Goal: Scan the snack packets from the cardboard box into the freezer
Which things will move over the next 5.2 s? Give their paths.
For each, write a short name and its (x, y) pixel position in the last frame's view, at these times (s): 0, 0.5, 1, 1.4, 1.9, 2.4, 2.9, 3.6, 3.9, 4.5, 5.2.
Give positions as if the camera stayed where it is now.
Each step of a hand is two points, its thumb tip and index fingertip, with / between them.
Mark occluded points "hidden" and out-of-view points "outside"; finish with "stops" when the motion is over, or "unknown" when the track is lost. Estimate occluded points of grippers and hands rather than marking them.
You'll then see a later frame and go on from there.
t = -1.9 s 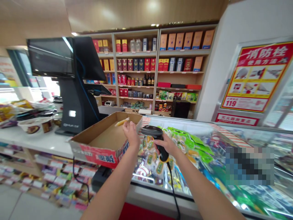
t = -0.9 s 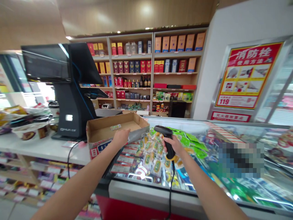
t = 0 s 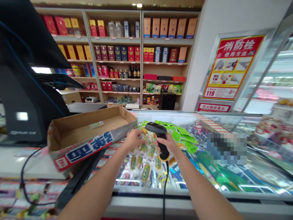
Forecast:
black handheld barcode scanner: (161, 136) (159, 138) (159, 137) (159, 138) (157, 135) (139, 130) (155, 132) (158, 134) (159, 135) (154, 138) (154, 138)
small clear-wrapped yellow snack packet: (143, 131) (136, 128) (140, 127) (141, 128) (135, 125) (121, 125) (106, 124) stops
small clear-wrapped yellow snack packet: hidden hidden hidden hidden hidden hidden (139, 134) (135, 126) stops
left hand: (146, 140)/(144, 134) (142, 129)/(138, 126) (143, 130)/(143, 128) (143, 131)/(143, 129) (137, 127)/(137, 123) (111, 116)/(105, 112) (136, 141)/(142, 136) (138, 132)/(135, 129) (137, 131)/(136, 127) (136, 129)/(134, 126) (135, 127)/(135, 127)
right hand: (156, 139)/(157, 142) (154, 143)/(154, 142) (155, 142)/(154, 141) (154, 142)/(154, 143) (153, 139)/(153, 143) (132, 135)/(135, 137) (150, 135)/(151, 137) (153, 136)/(153, 138) (155, 137)/(154, 138) (149, 142)/(152, 146) (150, 142)/(153, 147)

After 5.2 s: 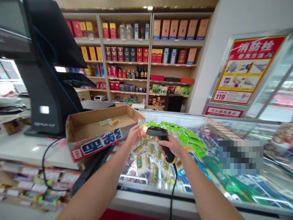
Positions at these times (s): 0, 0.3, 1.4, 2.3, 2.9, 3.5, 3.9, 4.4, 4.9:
black handheld barcode scanner: (163, 138) (163, 137) (159, 132) (164, 136) (163, 139) (160, 139) (159, 137) (144, 129) (160, 133)
small clear-wrapped yellow snack packet: (142, 125) (142, 124) (88, 134) stops
small clear-wrapped yellow snack packet: hidden hidden hidden (144, 134) (143, 126) (146, 127) (141, 124) (99, 130) hidden
left hand: (143, 126)/(143, 126) (144, 128)/(143, 128) (141, 125)/(142, 125) (146, 137)/(147, 133) (139, 125)/(142, 123) (142, 125)/(145, 123) (137, 123)/(139, 122) (108, 114)/(111, 112) (145, 136)/(146, 132)
right hand: (158, 142)/(161, 147) (158, 141)/(159, 144) (153, 132)/(156, 136) (158, 138)/(159, 140) (158, 141)/(159, 143) (156, 142)/(158, 146) (154, 139)/(155, 144) (138, 132)/(141, 136) (155, 134)/(156, 137)

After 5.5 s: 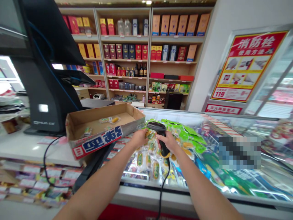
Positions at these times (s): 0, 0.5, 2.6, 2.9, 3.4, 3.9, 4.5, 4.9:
black handheld barcode scanner: (160, 134) (164, 132) (156, 131) (159, 132) (160, 134) (160, 135) (153, 129) (135, 122)
small clear-wrapped yellow snack packet: (147, 133) (145, 127) (96, 123) stops
small clear-wrapped yellow snack packet: hidden hidden hidden (139, 127) (145, 127) (145, 127) (135, 119) (102, 126)
left hand: (146, 138)/(149, 132) (148, 130)/(147, 123) unknown
right hand: (156, 136)/(157, 138) (158, 133)/(158, 134) (150, 132)/(151, 134) (154, 132)/(154, 135) (155, 135)/(156, 140) (155, 136)/(156, 141) (147, 130)/(148, 132) (128, 122)/(132, 125)

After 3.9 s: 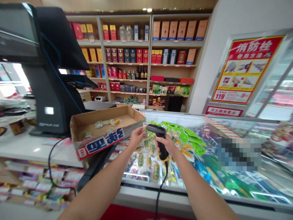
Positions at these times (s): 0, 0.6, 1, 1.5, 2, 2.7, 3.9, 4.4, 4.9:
black handheld barcode scanner: (160, 137) (153, 131) (137, 124) (154, 131) (158, 134) (157, 136) (144, 128) (156, 131) (162, 133)
small clear-wrapped yellow snack packet: (146, 129) (137, 121) (104, 128) (92, 134) stops
small clear-wrapped yellow snack packet: hidden hidden hidden hidden (140, 134) (142, 130) hidden (102, 129) (102, 129)
left hand: (148, 132)/(146, 128) (139, 126)/(138, 125) (117, 113)/(114, 117) (145, 138)/(143, 135) (141, 137)/(140, 136) (143, 133)/(142, 133) unknown
right hand: (156, 138)/(157, 142) (148, 132)/(149, 134) (129, 124)/(134, 127) (148, 130)/(150, 134) (153, 135)/(153, 136) (152, 136)/(153, 139) (137, 128)/(141, 134) (150, 131)/(152, 135) (157, 133)/(157, 134)

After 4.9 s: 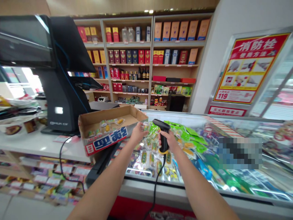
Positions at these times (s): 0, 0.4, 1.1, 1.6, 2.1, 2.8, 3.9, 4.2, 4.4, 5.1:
black handheld barcode scanner: (164, 131) (159, 135) (161, 134) (157, 130) (142, 125) (167, 131) (171, 134) (170, 137) (170, 137) (167, 133)
shallow printed cardboard box: (111, 128) (111, 128) (111, 128) (111, 128) (111, 128) (106, 140) (103, 143) stops
small clear-wrapped yellow snack packet: hidden (143, 128) (144, 129) (136, 122) hidden hidden hidden hidden hidden hidden
right hand: (159, 131)/(159, 132) (155, 136)/(157, 140) (156, 135)/(157, 138) (152, 130)/(153, 133) (136, 125)/(140, 129) (163, 130)/(163, 133) (167, 134)/(166, 135) (166, 137)/(166, 140) (165, 138)/(166, 143) (162, 134)/(163, 137)

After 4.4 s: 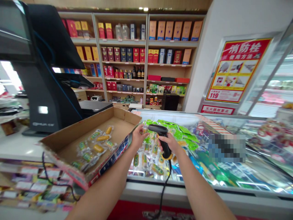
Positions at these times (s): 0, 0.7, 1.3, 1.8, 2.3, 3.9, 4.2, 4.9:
black handheld barcode scanner: (163, 136) (160, 132) (141, 128) (156, 131) (164, 133) (156, 136) (137, 133) (157, 143)
small clear-wrapped yellow snack packet: (144, 129) (143, 129) (93, 123) hidden hidden hidden hidden hidden
small clear-wrapped yellow snack packet: hidden hidden hidden hidden (144, 136) (133, 122) (96, 126) hidden
left hand: (149, 132)/(146, 127) (145, 127)/(143, 127) (102, 118)/(101, 118) (141, 134)/(140, 134) (146, 137)/(142, 137) (132, 123)/(132, 125) (101, 119)/(98, 120) (139, 152)/(130, 153)
right hand: (158, 137)/(159, 141) (155, 133)/(156, 136) (135, 130)/(139, 135) (150, 131)/(152, 133) (159, 133)/(159, 134) (151, 138)/(151, 138) (131, 137)/(138, 143) (152, 145)/(153, 146)

